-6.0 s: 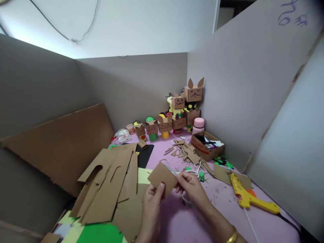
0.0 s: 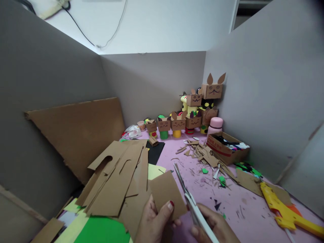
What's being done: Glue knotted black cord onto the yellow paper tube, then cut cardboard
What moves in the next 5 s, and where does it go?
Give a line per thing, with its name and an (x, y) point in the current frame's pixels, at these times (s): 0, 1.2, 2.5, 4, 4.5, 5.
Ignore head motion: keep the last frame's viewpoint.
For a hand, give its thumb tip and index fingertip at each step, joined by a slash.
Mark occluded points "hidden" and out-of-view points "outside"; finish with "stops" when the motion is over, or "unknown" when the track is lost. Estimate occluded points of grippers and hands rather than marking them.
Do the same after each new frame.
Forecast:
small brown cardboard rectangle: (168, 195) (159, 187) (162, 191) (184, 219) (167, 193) (153, 184)
white-handled scissors: (190, 200) (189, 198) (188, 203) (202, 185) (194, 189) (183, 207)
left hand: (174, 200)/(171, 193) (158, 187)/(157, 179) (161, 189)/(161, 181) (187, 215)/(183, 209) (171, 195)/(170, 186) (156, 186)/(154, 176)
right hand: (190, 226)/(183, 210) (193, 227)/(184, 202) (190, 234)/(180, 211) (194, 211)/(193, 191) (194, 215)/(188, 196) (189, 240)/(178, 215)

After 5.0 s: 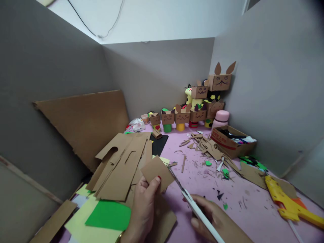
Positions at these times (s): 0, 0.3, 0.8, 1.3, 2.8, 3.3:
small brown cardboard rectangle: (157, 173) (157, 173) (159, 174) (160, 175) (172, 173) (169, 174)
white-handled scissors: (186, 194) (186, 194) (185, 192) (185, 192) (200, 175) (198, 175)
left hand: (160, 175)/(158, 166) (160, 175)/(159, 165) (162, 176)/(160, 166) (162, 176)/(158, 164) (167, 176)/(167, 168) (160, 173)/(159, 168)
right hand: (191, 224)/(181, 202) (191, 223)/(180, 202) (191, 223)/(180, 200) (191, 222)/(180, 204) (197, 195)/(196, 178) (199, 187)/(198, 174)

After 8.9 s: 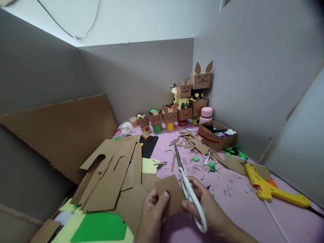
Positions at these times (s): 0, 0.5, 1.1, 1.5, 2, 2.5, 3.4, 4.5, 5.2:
small brown cardboard rectangle: (171, 194) (172, 199) (174, 192) (172, 198) (175, 188) (147, 180) (143, 181) (145, 181) (149, 182)
white-handled scissors: (183, 175) (182, 175) (182, 177) (190, 167) (199, 163) (176, 188) (170, 197) (173, 197) (173, 194)
left hand: (171, 193)/(171, 187) (162, 189)/(172, 186) (174, 192)/(174, 183) (171, 191)/(170, 191) (175, 194)/(174, 180) (152, 181)/(149, 177) (150, 184)/(145, 180) (150, 183)/(147, 180) (154, 185)/(150, 179)
right hand: (179, 208)/(181, 184) (181, 207)/(179, 185) (176, 207)/(179, 185) (184, 193)/(188, 175) (188, 184)/(194, 174) (177, 215)/(175, 193) (176, 230)/(169, 208) (175, 229)/(169, 206) (174, 224)/(171, 205)

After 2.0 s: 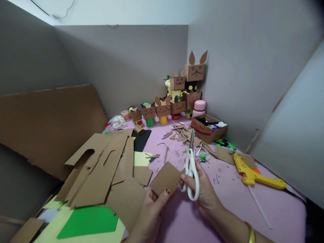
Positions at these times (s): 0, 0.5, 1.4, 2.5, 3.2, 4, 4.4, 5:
small brown cardboard rectangle: (166, 180) (137, 174) (133, 175) (135, 174) (139, 176) (141, 175) (142, 176) (162, 184)
white-handled scissors: (190, 155) (167, 179) (161, 189) (163, 188) (163, 186) (164, 186) (167, 181) (182, 162)
left hand: (165, 186)/(165, 173) (142, 175)/(139, 171) (139, 177)/(135, 173) (140, 176)/(137, 173) (144, 178)/(140, 173) (145, 178)/(138, 169) (148, 180)/(145, 174) (164, 199)/(169, 190)
right hand: (179, 175)/(185, 166) (167, 206)/(165, 185) (165, 220)/(160, 200) (164, 219)/(160, 197) (164, 214)/(161, 197) (164, 211)/(160, 194) (166, 201)/(166, 188) (175, 183)/(179, 169)

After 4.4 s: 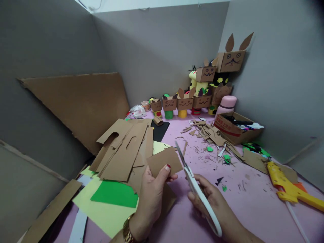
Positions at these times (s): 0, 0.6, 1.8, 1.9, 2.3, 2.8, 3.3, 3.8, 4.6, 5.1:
small brown cardboard rectangle: (165, 163) (184, 174) (171, 134) (170, 136) (174, 142) (171, 146) (171, 147) (171, 147) (172, 147) (174, 149)
white-handled scissors: (188, 172) (208, 157) (199, 161) (198, 162) (196, 163) (194, 165) (194, 165) (195, 165) (194, 165) (198, 165)
left hand: (170, 167)/(166, 161) (185, 189)/(190, 181) (178, 147)/(177, 149) (177, 148)/(175, 150) (180, 155)/(180, 158) (178, 156)/(177, 158) (177, 156)/(176, 159) (178, 156)/(177, 160) (179, 158)/(177, 160) (180, 158)/(178, 161)
right hand: (187, 191)/(185, 179) (200, 176)/(202, 163) (194, 183)/(194, 163) (193, 185)/(193, 166) (191, 186)/(190, 166) (190, 191)/(188, 170) (191, 190)/(187, 170) (191, 192)/(188, 173) (192, 191)/(186, 167) (194, 188)/(189, 173)

